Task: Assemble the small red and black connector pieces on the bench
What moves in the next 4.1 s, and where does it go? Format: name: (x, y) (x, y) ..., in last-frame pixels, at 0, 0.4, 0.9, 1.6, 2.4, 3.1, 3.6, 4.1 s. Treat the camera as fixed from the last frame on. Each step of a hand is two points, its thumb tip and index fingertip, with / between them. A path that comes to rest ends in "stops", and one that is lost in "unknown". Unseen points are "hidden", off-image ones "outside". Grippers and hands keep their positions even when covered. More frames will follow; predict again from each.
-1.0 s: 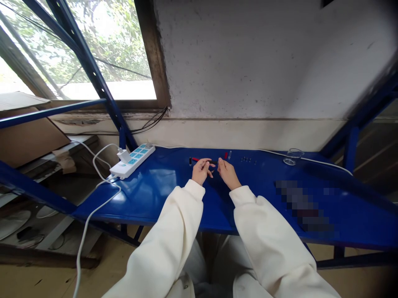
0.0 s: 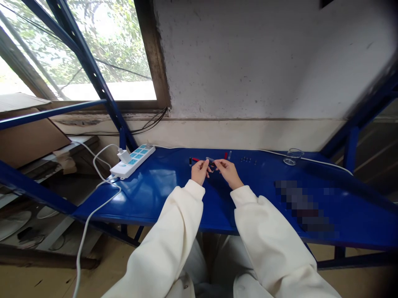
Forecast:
black connector piece: (212, 166) (216, 168) (222, 164) (228, 159) (228, 159) (229, 159) hidden hidden
left hand: (209, 160)/(209, 165) (209, 161)/(210, 164) (212, 162)/(213, 162) (212, 166)/(215, 169) (212, 167)/(215, 170) (207, 169)/(209, 169) (205, 173)/(205, 165) (204, 168)/(211, 162)
right hand: (216, 161)/(214, 164) (210, 169)/(211, 170) (219, 166)/(222, 168) (227, 161)/(228, 162) (229, 162)/(230, 161) (229, 161)/(231, 162) (226, 160)/(226, 163) (220, 165)/(218, 166)

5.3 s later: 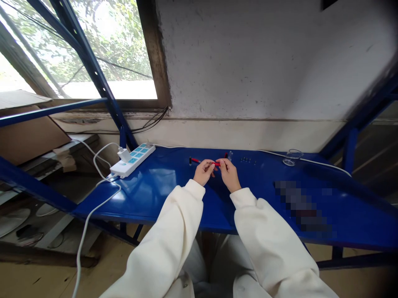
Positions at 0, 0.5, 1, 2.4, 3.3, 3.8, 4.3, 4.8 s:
red connector piece: (216, 164) (215, 165) (209, 163) (210, 169) (229, 162) (227, 160) stops
left hand: (215, 164)/(214, 163) (212, 162)/(211, 169) (206, 158)/(206, 164) (210, 164)/(211, 165) (214, 171)/(216, 171) stops
right hand: (222, 161)/(216, 162) (222, 161)/(217, 162) (227, 159)/(221, 159) (208, 173)/(209, 176) (227, 163)/(227, 165) (226, 162)/(227, 164) (228, 163)/(229, 163) (230, 163)/(231, 165)

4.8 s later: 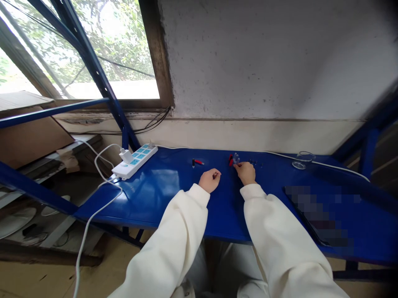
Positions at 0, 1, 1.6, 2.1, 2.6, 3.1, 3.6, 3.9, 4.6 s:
red connector piece: (198, 161) (198, 162) (201, 154) (215, 163) (217, 166) (212, 165) (214, 167) (215, 172) (218, 173)
left hand: (218, 175)/(221, 176) (193, 163)/(196, 166) (201, 161)/(204, 167) (213, 162)/(212, 162) (214, 163)/(213, 167) (208, 160)/(208, 168) (211, 161)/(210, 166) (215, 163)/(213, 168) (216, 166)/(219, 170)
right hand: (235, 165)/(236, 167) (206, 166)/(206, 162) (206, 157)/(206, 158) (220, 166)/(221, 164) (222, 165)/(223, 165) (222, 165)/(222, 164) (225, 163)/(224, 164) (217, 169)/(216, 171) (217, 177)/(220, 178)

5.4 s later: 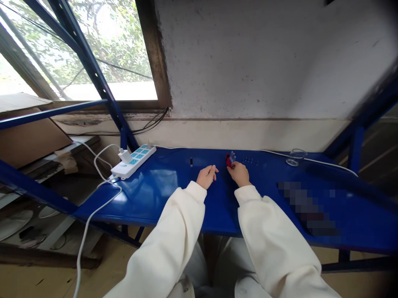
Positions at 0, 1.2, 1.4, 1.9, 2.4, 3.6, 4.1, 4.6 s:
black connector piece: (192, 161) (192, 161) (192, 161) (192, 161) (190, 162) (205, 159) stops
left hand: (214, 166)/(218, 173) (215, 166)/(218, 174) (209, 163)/(211, 163) (186, 157)/(182, 157) (196, 157)/(192, 159) (207, 160)/(208, 158) stops
right hand: (229, 167)/(230, 168) (233, 166)/(235, 168) (232, 166)/(234, 168) (232, 168)/(236, 168) (222, 165)/(225, 174) (215, 165)/(216, 167) (221, 162)/(217, 168) (216, 164)/(215, 167)

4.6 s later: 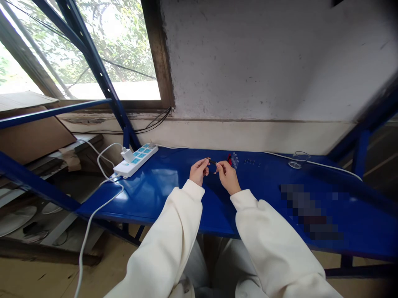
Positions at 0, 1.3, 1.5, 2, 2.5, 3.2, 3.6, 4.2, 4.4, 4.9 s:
clear plastic sleeve: (216, 165) (211, 163) (213, 165) (214, 166) (219, 164) (237, 169) stops
left hand: (208, 160)/(210, 159) (203, 159)/(204, 160) (203, 158)/(204, 161) (212, 162)/(211, 162) (215, 165)/(212, 166) (231, 170)/(230, 171) (231, 173)/(229, 172) (232, 175)/(233, 165) (232, 175)/(234, 167) (228, 171)/(228, 171)
right hand: (218, 165)/(217, 168) (217, 168)/(212, 165) (215, 169)/(212, 164) (215, 169)/(213, 166) (221, 170)/(222, 170) (236, 172)/(238, 172) stops

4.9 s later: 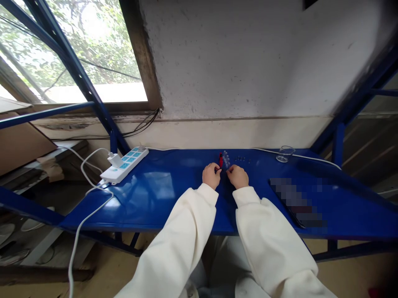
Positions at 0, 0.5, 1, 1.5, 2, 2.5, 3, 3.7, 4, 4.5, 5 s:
black connector piece: hidden hidden hidden hidden hidden hidden hidden (207, 165) (195, 163) (180, 162) (180, 162)
clear plastic sleeve: (227, 169) hidden hidden hidden hidden hidden hidden hidden (207, 167) (215, 165) (227, 162)
left hand: (219, 170)/(220, 169) (216, 165)/(216, 164) (217, 165)/(216, 164) (220, 165)/(223, 159) (218, 166)/(220, 156) (217, 166)/(221, 157) (214, 165)/(219, 160) (215, 167)/(212, 168) (203, 166)/(200, 167) (183, 167)/(180, 168) (182, 167)/(180, 168)
right hand: (228, 172)/(230, 172) (223, 172)/(224, 172) (224, 173)/(225, 173) (222, 172)/(224, 173) (221, 167)/(223, 169) (222, 168)/(223, 169) (221, 169)/(223, 169) (216, 170)/(217, 172) (208, 167)/(207, 164) (214, 166)/(211, 163) (230, 163)/(231, 164)

